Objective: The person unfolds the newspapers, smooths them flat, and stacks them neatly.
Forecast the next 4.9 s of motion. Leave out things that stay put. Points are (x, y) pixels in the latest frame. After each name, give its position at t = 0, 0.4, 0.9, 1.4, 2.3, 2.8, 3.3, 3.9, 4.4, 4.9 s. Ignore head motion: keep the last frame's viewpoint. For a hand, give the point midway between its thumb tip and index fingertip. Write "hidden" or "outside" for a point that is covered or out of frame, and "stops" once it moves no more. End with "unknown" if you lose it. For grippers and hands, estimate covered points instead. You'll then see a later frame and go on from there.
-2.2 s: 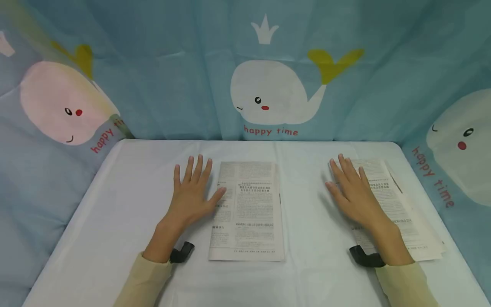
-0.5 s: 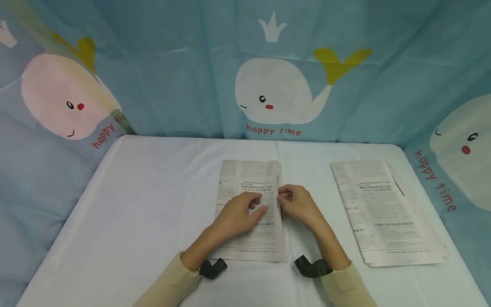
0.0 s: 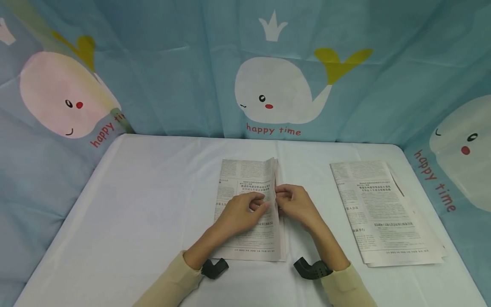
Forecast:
folded Chinese newspaper: (250, 210) (250, 209) (254, 211) (246, 213) (239, 236) (241, 231) (240, 229) (240, 228) (240, 235) (245, 235)
left hand: (263, 202) (264, 202) (251, 209) (206, 206) (166, 229) (167, 229) (165, 235) (166, 228) (163, 230) (161, 235)
right hand: (270, 196) (266, 199) (271, 202) (280, 203) (303, 224) (303, 226) (301, 228) (305, 228) (307, 234) (316, 238)

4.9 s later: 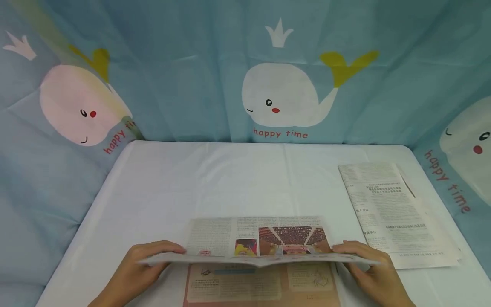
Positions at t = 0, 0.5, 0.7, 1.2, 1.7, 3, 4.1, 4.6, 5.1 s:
folded Chinese newspaper: (259, 260) (263, 251) (264, 246) (263, 231) (261, 228) stops
left hand: (174, 259) (175, 245) (176, 231) (185, 198) (189, 194) (194, 206) (192, 226) stops
right hand: (334, 260) (339, 249) (338, 238) (328, 199) (318, 189) (313, 190) (313, 191) (316, 185) (270, 204)

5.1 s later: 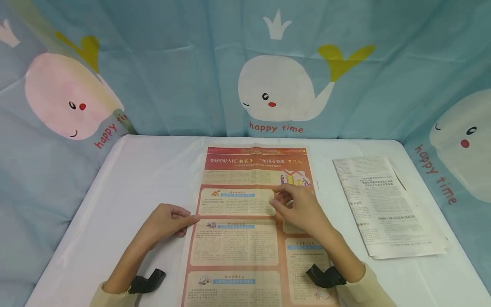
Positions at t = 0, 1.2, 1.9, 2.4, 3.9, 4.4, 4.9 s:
folded Chinese newspaper: (258, 220) (259, 221) (260, 221) (260, 221) (250, 221) (233, 221) (231, 223)
left hand: (189, 222) (193, 220) (199, 223) (200, 223) (185, 217) (170, 217) (154, 220)
right hand: (267, 198) (192, 222) (196, 217) (198, 216) (219, 214) (256, 206) (289, 206)

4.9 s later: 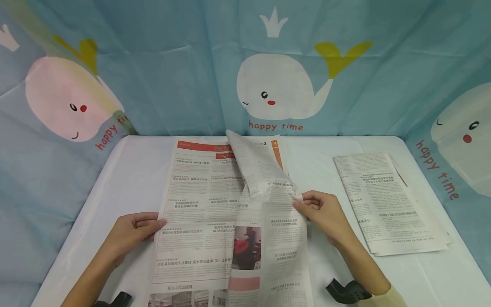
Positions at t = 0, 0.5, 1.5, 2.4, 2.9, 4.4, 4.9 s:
folded Chinese newspaper: (232, 222) (230, 220) (227, 219) (217, 219) (218, 217) (218, 223) (219, 223)
left hand: (156, 220) (137, 222) (88, 219) (75, 222) (73, 223) (79, 221) (98, 219)
right hand: (290, 205) (319, 199) (353, 208) (354, 212) (354, 211) (351, 219) (353, 219)

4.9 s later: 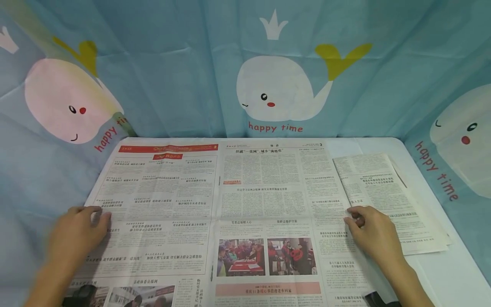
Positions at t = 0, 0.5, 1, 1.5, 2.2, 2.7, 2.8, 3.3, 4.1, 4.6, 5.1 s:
folded Chinese newspaper: (387, 203) (387, 203) (387, 203) (387, 203) (378, 202) (336, 210) (329, 211) (301, 215) (297, 218) (293, 215) (289, 215)
left hand: (95, 216) (145, 202) (187, 198) (208, 197) (234, 206) (254, 215) (259, 217) (266, 218) (260, 219) (256, 218) (252, 217)
right hand: (345, 217) (351, 211) (356, 211) (358, 213) (356, 205) (315, 212) (307, 214) (274, 219) (264, 225) (305, 196) (316, 194)

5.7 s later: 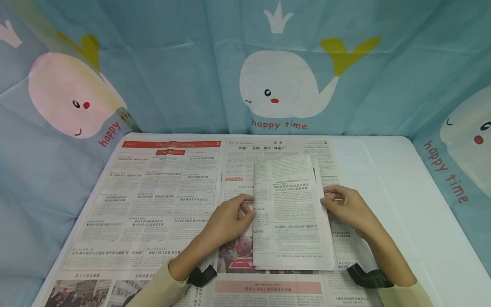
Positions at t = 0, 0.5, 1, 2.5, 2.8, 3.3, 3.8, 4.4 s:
folded Chinese newspaper: (291, 212) (287, 214) (277, 223) (267, 241) (268, 246) (274, 255) stops
left hand: (252, 209) (276, 214) (285, 215) (207, 238) (197, 246) (198, 257) (198, 259) (196, 262)
right hand: (318, 197) (309, 198) (286, 209) (322, 227) (334, 239) (347, 253) (345, 254) (347, 259)

